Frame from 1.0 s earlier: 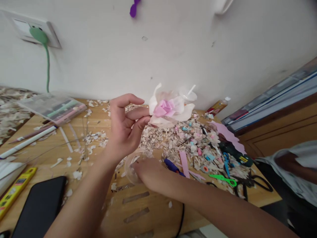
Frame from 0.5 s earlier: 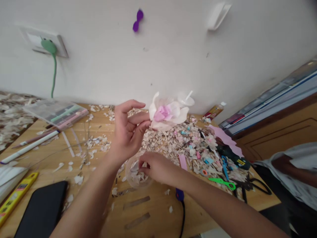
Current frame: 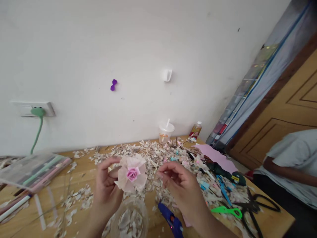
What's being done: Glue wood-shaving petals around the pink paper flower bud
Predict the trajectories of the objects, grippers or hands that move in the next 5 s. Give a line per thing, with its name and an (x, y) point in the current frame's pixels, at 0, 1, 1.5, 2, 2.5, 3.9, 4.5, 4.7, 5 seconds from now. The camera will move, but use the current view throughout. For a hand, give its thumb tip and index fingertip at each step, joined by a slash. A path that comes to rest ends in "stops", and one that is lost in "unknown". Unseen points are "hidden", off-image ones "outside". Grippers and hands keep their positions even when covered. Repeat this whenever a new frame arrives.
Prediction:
pink paper flower with pale petals: (132, 174) (150, 189) (153, 196) (154, 195) (154, 195) (145, 177) (147, 182) (150, 184) (150, 189)
pale wood-shaving petal: (157, 175) (160, 180) (163, 183) (164, 180) (162, 184) (172, 170) (160, 178) stops
left hand: (132, 175)/(119, 161) (140, 179)/(142, 173) (142, 180)/(152, 177) (141, 181)/(151, 177) (143, 180)/(154, 177) (138, 173)/(134, 166) (136, 175)/(137, 172) (142, 179)/(141, 173) (142, 180)/(148, 178)

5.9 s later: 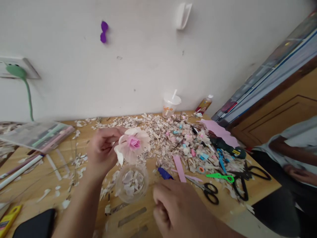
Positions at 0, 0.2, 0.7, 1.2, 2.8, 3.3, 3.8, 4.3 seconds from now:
pink paper flower with pale petals: (133, 143) (134, 144) (138, 147) (139, 146) (131, 154) (139, 151) (147, 158) (149, 161)
left hand: (135, 143)/(124, 141) (133, 143)/(125, 140) (132, 143)/(125, 144) (127, 141)/(123, 144) (124, 146)/(121, 139) (130, 144)/(133, 137) (137, 147)/(144, 142) (137, 147)/(148, 145)
right hand: (165, 198)/(162, 203) (147, 183)/(141, 185) (129, 192)/(129, 188) (131, 185)/(132, 182) (133, 189)/(132, 188) (167, 146)/(167, 152) (173, 160)/(168, 161) (173, 154)/(163, 157)

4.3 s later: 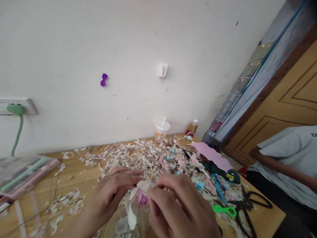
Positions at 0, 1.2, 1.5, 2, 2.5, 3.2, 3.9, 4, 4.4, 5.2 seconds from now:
pink paper flower with pale petals: (140, 200) (143, 206) (144, 208) (144, 210) (147, 209) (145, 213) (145, 215) (146, 215) (148, 205) (151, 209)
pale wood-shaving petal: (146, 190) (149, 193) (150, 193) (151, 198) (149, 196) (146, 200) (145, 202) (146, 202) hidden hidden
left hand: (128, 183)/(139, 181) (133, 189)/(142, 188) (133, 190)/(144, 189) (134, 190)/(143, 190) (133, 188)/(144, 190) (132, 194)/(143, 194) (133, 191)/(146, 189) (134, 191)/(146, 191) (133, 186)/(144, 187) (134, 189)/(147, 188)
right hand: (161, 191)/(152, 195) (159, 195)/(154, 199) (162, 195)/(155, 197) (171, 205)/(160, 211) (165, 197)/(157, 201) (166, 197)/(158, 205) (168, 198)/(158, 205) (168, 200)/(158, 204) (173, 203)/(163, 207) (168, 203)/(157, 209)

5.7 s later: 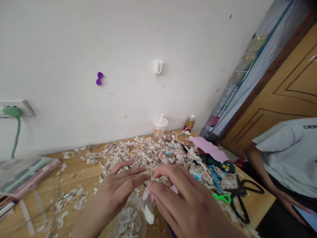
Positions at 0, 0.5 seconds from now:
right hand: (160, 188)/(153, 194) (157, 191)/(148, 189)

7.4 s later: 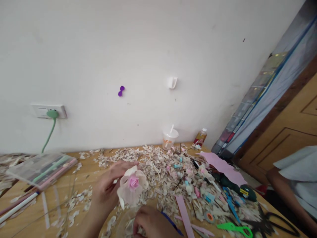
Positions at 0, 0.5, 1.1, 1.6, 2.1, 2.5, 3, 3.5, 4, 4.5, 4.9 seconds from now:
pink paper flower with pale petals: hidden (143, 190) (151, 193) (152, 195) (156, 199) (155, 204) (154, 205) (155, 205) stops
pale wood-shaving petal: hidden (162, 188) (155, 186) (155, 190) (159, 191) (156, 195) stops
right hand: outside/(132, 236) (173, 193)/(171, 194) (164, 186)/(160, 187) (166, 192)/(160, 190) (171, 192)/(165, 194) (169, 196)/(162, 199) (167, 196)/(160, 198) (166, 196)/(160, 199) (169, 197)/(162, 199) stops

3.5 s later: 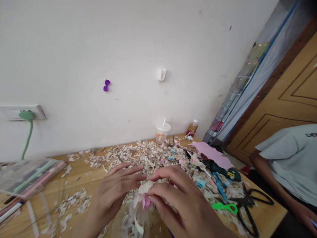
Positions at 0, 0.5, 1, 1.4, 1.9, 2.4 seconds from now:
right hand: (155, 193)/(148, 196) (158, 192)/(150, 196) (159, 193)/(153, 198) (158, 192)/(152, 197) (166, 193)/(162, 198) (166, 193)/(163, 199)

